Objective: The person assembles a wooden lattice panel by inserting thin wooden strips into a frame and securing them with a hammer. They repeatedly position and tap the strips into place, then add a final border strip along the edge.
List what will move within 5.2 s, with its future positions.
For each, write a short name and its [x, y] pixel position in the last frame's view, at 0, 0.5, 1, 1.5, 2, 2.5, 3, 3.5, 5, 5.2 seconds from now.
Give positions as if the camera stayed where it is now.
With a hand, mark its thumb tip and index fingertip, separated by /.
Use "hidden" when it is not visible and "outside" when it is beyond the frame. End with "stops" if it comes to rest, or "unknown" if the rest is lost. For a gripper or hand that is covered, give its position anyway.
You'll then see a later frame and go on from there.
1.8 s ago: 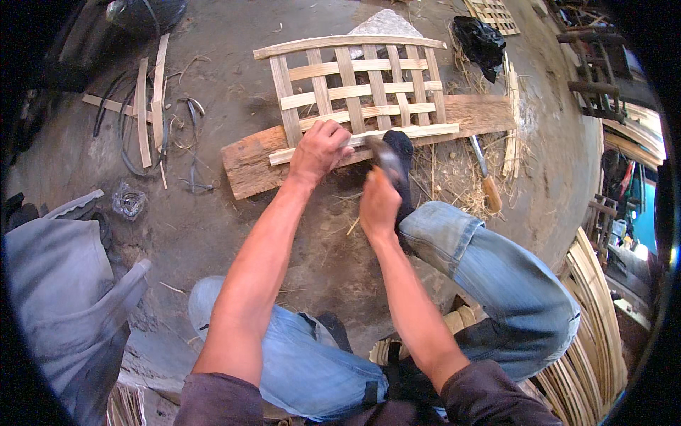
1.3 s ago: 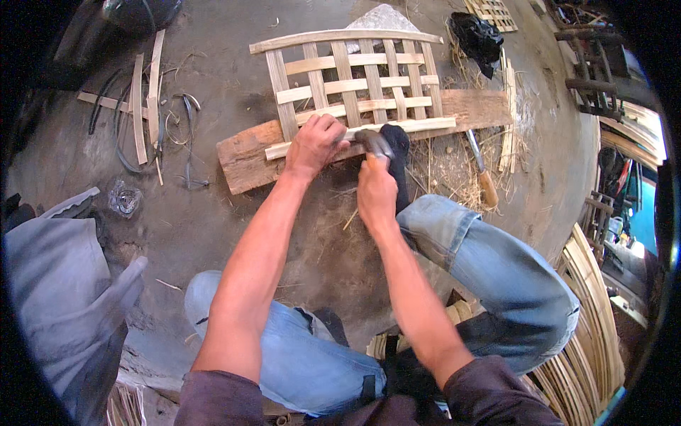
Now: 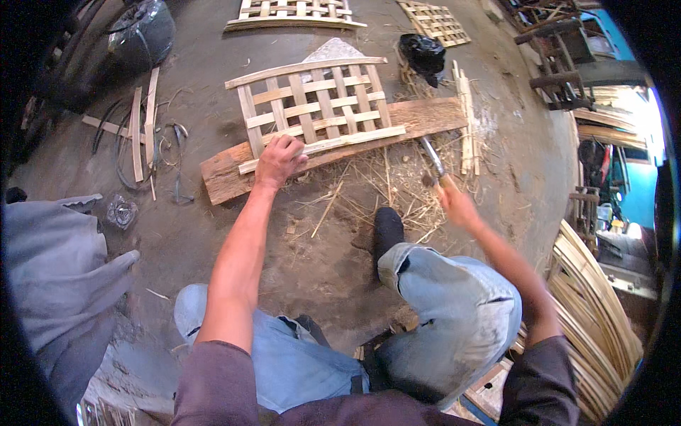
hammer with orange and green handle: [447, 192] [410, 217] stops
left hand: [303, 160]/[300, 148] [291, 174]/[292, 159] [372, 216]/[377, 198] [366, 198]/[367, 191] [371, 218]/[372, 211] [369, 218]/[370, 211] [336, 151]/[336, 141] [340, 153]/[336, 142] stops
right hand: [438, 195]/[442, 194] [432, 152]/[434, 152] [424, 63]/[422, 57] [407, 62]/[408, 53] [408, 62]/[410, 54] [413, 54]/[417, 50] [385, 148]/[381, 144] [355, 140]/[354, 134] [345, 135]/[344, 131] [346, 133]/[344, 131]

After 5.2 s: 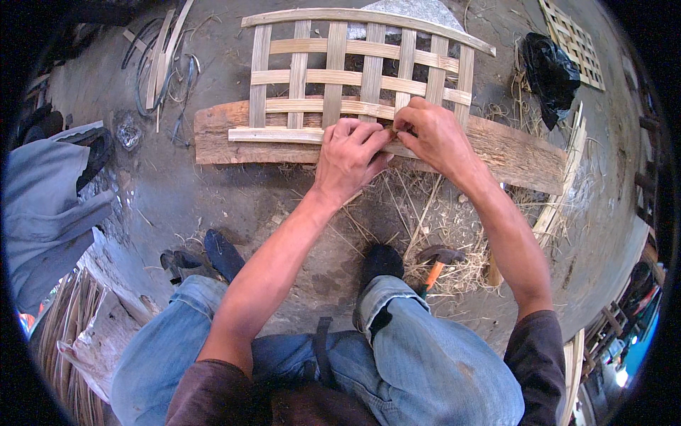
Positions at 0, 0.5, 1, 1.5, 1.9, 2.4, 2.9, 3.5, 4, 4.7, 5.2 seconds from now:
left hand: [385, 159]/[387, 136] [383, 158]/[387, 135] [384, 157]/[389, 134] [385, 156]/[390, 134] [373, 146]/[371, 123] [341, 139]/[340, 124] [390, 230]/[400, 216] [372, 195]/[388, 171] [380, 197]/[387, 185] [385, 157]/[385, 137] [386, 156]/[385, 138]
right hand: [404, 133]/[403, 128] [403, 132]/[405, 129] [402, 131]/[408, 130] [426, 133]/[428, 122] [438, 203]/[441, 198] [407, 189]/[411, 182] [423, 205]/[426, 199] [425, 209]/[429, 204] [420, 193]/[424, 188] [481, 175]/[484, 169] [410, 154]/[415, 146]

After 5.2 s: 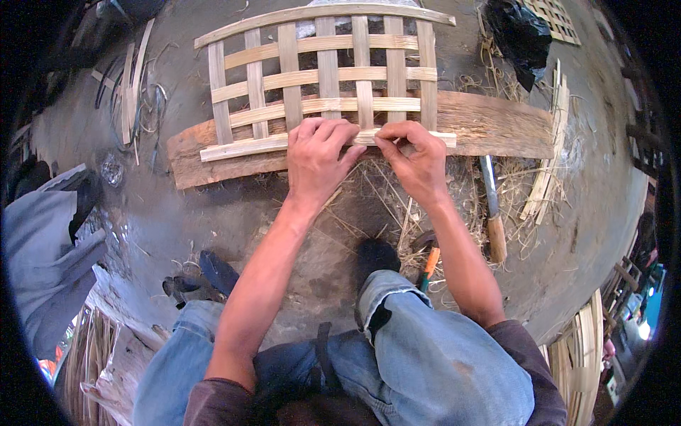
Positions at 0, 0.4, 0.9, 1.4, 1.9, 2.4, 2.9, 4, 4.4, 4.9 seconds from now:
hammer with orange and green handle: [431, 260] [431, 260] [431, 260] [431, 260] [431, 260] [431, 260] [431, 260] [430, 253] [450, 244] [488, 224]
left hand: [359, 149]/[354, 131] [359, 149]/[356, 132] [360, 148]/[356, 131] [360, 148]/[357, 130] [354, 149]/[353, 125] [359, 143]/[360, 113] [363, 143]/[363, 112] [361, 142]/[359, 121] [360, 137]/[357, 116] [367, 138]/[366, 117]
right hand: [382, 143]/[386, 134] [377, 142]/[379, 132] [377, 141]/[378, 133] [377, 142]/[378, 134] [381, 144]/[375, 136] [383, 145]/[377, 135] [439, 241]/[445, 238] [423, 248]/[436, 244] [423, 256]/[433, 254] [438, 284]/[446, 282]

